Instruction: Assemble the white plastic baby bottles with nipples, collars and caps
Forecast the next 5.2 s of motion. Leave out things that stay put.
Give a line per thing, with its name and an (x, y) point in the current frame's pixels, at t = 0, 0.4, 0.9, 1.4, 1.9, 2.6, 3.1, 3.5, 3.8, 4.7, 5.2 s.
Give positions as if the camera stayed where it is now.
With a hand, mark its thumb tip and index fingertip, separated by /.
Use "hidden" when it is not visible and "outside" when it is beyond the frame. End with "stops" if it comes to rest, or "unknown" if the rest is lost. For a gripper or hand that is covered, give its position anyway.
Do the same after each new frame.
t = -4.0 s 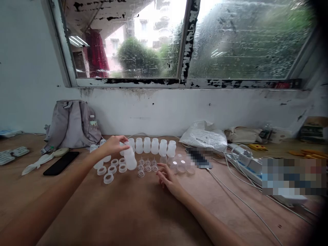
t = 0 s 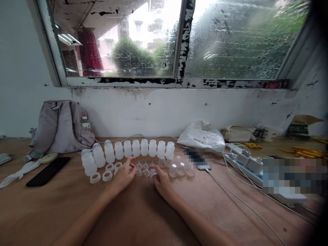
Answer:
white plastic baby bottle: (119, 150) (119, 150) (143, 182) (144, 175) (143, 177) (142, 178) (143, 181) (143, 182) (147, 181) (141, 175) (142, 176)
white screw collar ring: (153, 174) (154, 175) (155, 169) (154, 166) (152, 170) (151, 172) (152, 176) (151, 174) (154, 171) stops
clear silicone nipple: (153, 173) (153, 173) (156, 168) (157, 164) (156, 168) (156, 169) (156, 174) (154, 172) (157, 168) stops
clear dome cap: (173, 172) (173, 172) (173, 172) hidden hidden hidden hidden hidden hidden (164, 161) (156, 168)
left hand: (134, 167)/(136, 158) (122, 149)/(121, 147) (142, 177)/(143, 170) (143, 182)/(145, 164) (143, 185)/(146, 171) (143, 186)/(145, 172) (144, 189)/(147, 174) (146, 187)/(146, 172) (149, 187)/(149, 171) (145, 180)/(143, 169) (145, 181)/(144, 170)
right hand: (156, 177)/(149, 170) (157, 178)/(150, 172) (155, 169)/(154, 164) (159, 165)/(158, 159) (156, 168)/(156, 164) (158, 168)/(156, 167) (156, 168)/(163, 178) (154, 176)/(150, 166) (154, 169)/(159, 177) (169, 157)/(167, 157) (162, 164)/(160, 164)

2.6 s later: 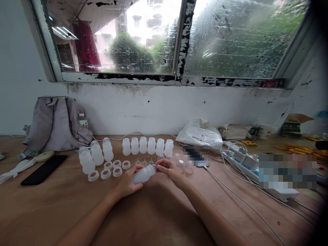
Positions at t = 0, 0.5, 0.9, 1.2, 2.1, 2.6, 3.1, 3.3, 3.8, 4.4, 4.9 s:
white screw collar ring: (151, 169) (152, 174) (151, 172) (153, 169) (151, 167) (151, 169) (151, 170) (152, 170) (151, 171) (151, 167) (145, 166)
clear silicone nipple: (155, 167) (156, 172) (154, 170) (156, 166) (155, 164) (155, 166) (156, 167) (156, 167) (154, 169) (153, 163) (145, 161)
clear dome cap: hidden hidden hidden hidden (164, 158) (156, 165) (156, 167) (156, 167) (154, 169) (152, 163) (145, 161)
left hand: (142, 183)/(145, 170) (143, 187)/(147, 172) (146, 185)/(146, 170) (148, 184)/(149, 169) (145, 178)/(143, 167) (145, 179)/(143, 168) (146, 180)/(144, 169) (146, 180)/(145, 169) (146, 180)/(144, 170) (149, 182)/(148, 168) (144, 165)/(144, 154)
right hand: (158, 166)/(156, 165) (156, 166)/(163, 175) (154, 173)/(149, 163) (153, 167)/(159, 175) (169, 155)/(166, 155) (162, 161)/(159, 162) (161, 161)/(159, 164) (161, 161)/(161, 167) (159, 163)/(157, 168) (159, 164)/(156, 158) (156, 167)/(153, 164)

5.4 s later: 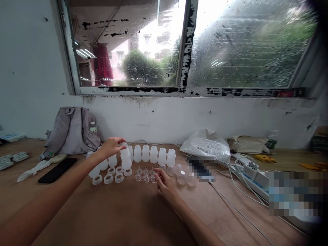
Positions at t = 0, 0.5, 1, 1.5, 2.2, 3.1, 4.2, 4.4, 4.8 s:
white plastic baby bottle: (126, 159) (121, 155) stops
white plastic baby bottle: (131, 152) (131, 152) (131, 152) (131, 152) (131, 152) (131, 152) (129, 154) (136, 161) (146, 184)
white screw collar ring: (119, 178) (119, 178) (119, 178) (124, 176) (147, 188) (152, 180) (161, 176) (158, 173) (156, 172)
clear silicone nipple: (153, 178) (153, 178) (153, 178) (147, 188) (147, 187) (151, 179) (160, 174) (158, 172) (157, 171)
left hand: (127, 147)/(126, 143) (123, 146)/(123, 143) (125, 167)/(124, 164) (127, 177)/(127, 175) (149, 197)/(152, 184) (146, 188)/(151, 180) (133, 154)/(133, 153) (134, 163)/(135, 160) (148, 188)/(144, 172)
right hand: (156, 174)/(154, 172) (156, 174)/(154, 172) (156, 181)/(154, 177) (151, 188)/(147, 185) (154, 181)/(151, 183) (155, 181)/(156, 181) (163, 179)/(157, 172) (159, 175)/(157, 166) (160, 171)/(158, 165)

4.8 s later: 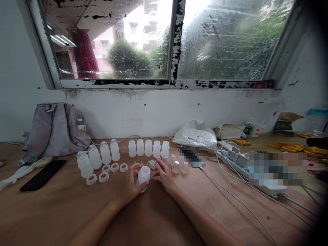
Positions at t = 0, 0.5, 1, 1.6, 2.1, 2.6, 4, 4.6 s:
white plastic baby bottle: (143, 178) (139, 173) (138, 178) (139, 181) (143, 186) (139, 175) (139, 175) (139, 178)
white screw collar ring: (152, 165) (149, 167) (147, 174) (147, 170) (148, 173) (145, 169) (147, 169) (146, 175)
clear silicone nipple: (154, 163) (153, 165) (151, 172) (151, 166) (151, 169) (149, 166) (151, 167) (150, 173)
clear dome cap: (157, 162) (157, 162) (157, 162) (157, 162) (157, 162) (157, 162) (150, 168) (150, 173)
left hand: (146, 181)/(141, 166) (139, 179)/(139, 167) (138, 182)/(140, 171) (140, 174)/(143, 172) (147, 183)/(149, 176) (141, 180)/(141, 167) (139, 180)/(140, 167) (135, 183)/(140, 172)
right hand: (156, 164)/(154, 157) (154, 166)/(154, 160) (151, 167)/(155, 176) (151, 169)/(148, 167) (150, 168)/(146, 167) (159, 164)/(160, 152) (153, 166)/(151, 164) (153, 172)/(151, 171)

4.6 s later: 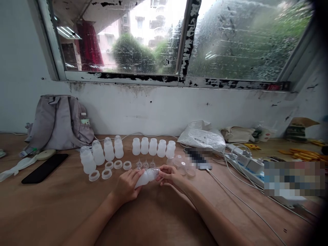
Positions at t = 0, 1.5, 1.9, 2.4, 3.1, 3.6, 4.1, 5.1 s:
white plastic baby bottle: (144, 178) (151, 176) (156, 179) (150, 164) (130, 148) stops
white screw collar ring: (152, 175) (148, 167) (149, 167) (140, 153) (127, 142) stops
white screw collar ring: (127, 165) (127, 165) (127, 165) (127, 165) (127, 165) (127, 165) (129, 165) (146, 178)
clear silicone nipple: (156, 174) (149, 162) hidden hidden hidden hidden hidden hidden
clear dome cap: (156, 174) (149, 162) (149, 162) (140, 147) (127, 138) stops
left hand: (140, 183)/(145, 171) (152, 185)/(145, 165) (149, 170)/(152, 166) (143, 148)/(142, 143) (131, 137)/(128, 135) (131, 137)/(128, 134) (133, 164)/(133, 160) (151, 185)/(149, 173)
right hand: (160, 173)/(157, 172) (157, 169)/(152, 167) (159, 167)/(155, 169) (158, 169)/(153, 170) (155, 172)/(152, 173) (154, 172)/(151, 172) (149, 185)/(145, 174) (158, 177)/(152, 175)

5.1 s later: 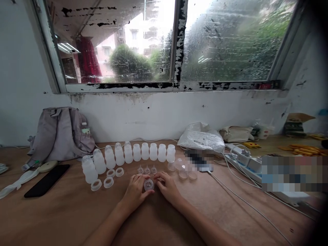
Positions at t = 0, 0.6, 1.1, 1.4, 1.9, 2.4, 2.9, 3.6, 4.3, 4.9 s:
white plastic baby bottle: (137, 152) (137, 152) (137, 152) (137, 152) (137, 152) (137, 152) (135, 165) (145, 181) (144, 182) (146, 186)
white screw collar ring: (148, 184) (149, 186) (154, 182) (155, 182) (158, 181) (158, 180) (156, 171) (153, 176) (153, 177) (155, 183)
clear silicone nipple: (149, 184) (150, 185) (154, 181) (155, 181) (158, 180) (157, 180) (156, 170) (157, 173) (157, 175) (160, 182)
left hand: (153, 192)/(150, 179) (148, 182)/(149, 184) (151, 183)/(154, 179) (152, 194)/(155, 176) (153, 198)/(157, 177) (139, 153)/(137, 147) (138, 163)/(140, 160) (149, 188)/(146, 175) (148, 189)/(147, 175) (150, 194)/(150, 177)
right hand: (160, 182)/(154, 181) (159, 190)/(150, 181) (158, 183)/(157, 182) (159, 182)/(156, 177) (161, 183)/(157, 177) (162, 181)/(155, 177) (161, 171)/(157, 164) (157, 175)/(157, 171) (157, 177)/(156, 174) (160, 171)/(164, 184)

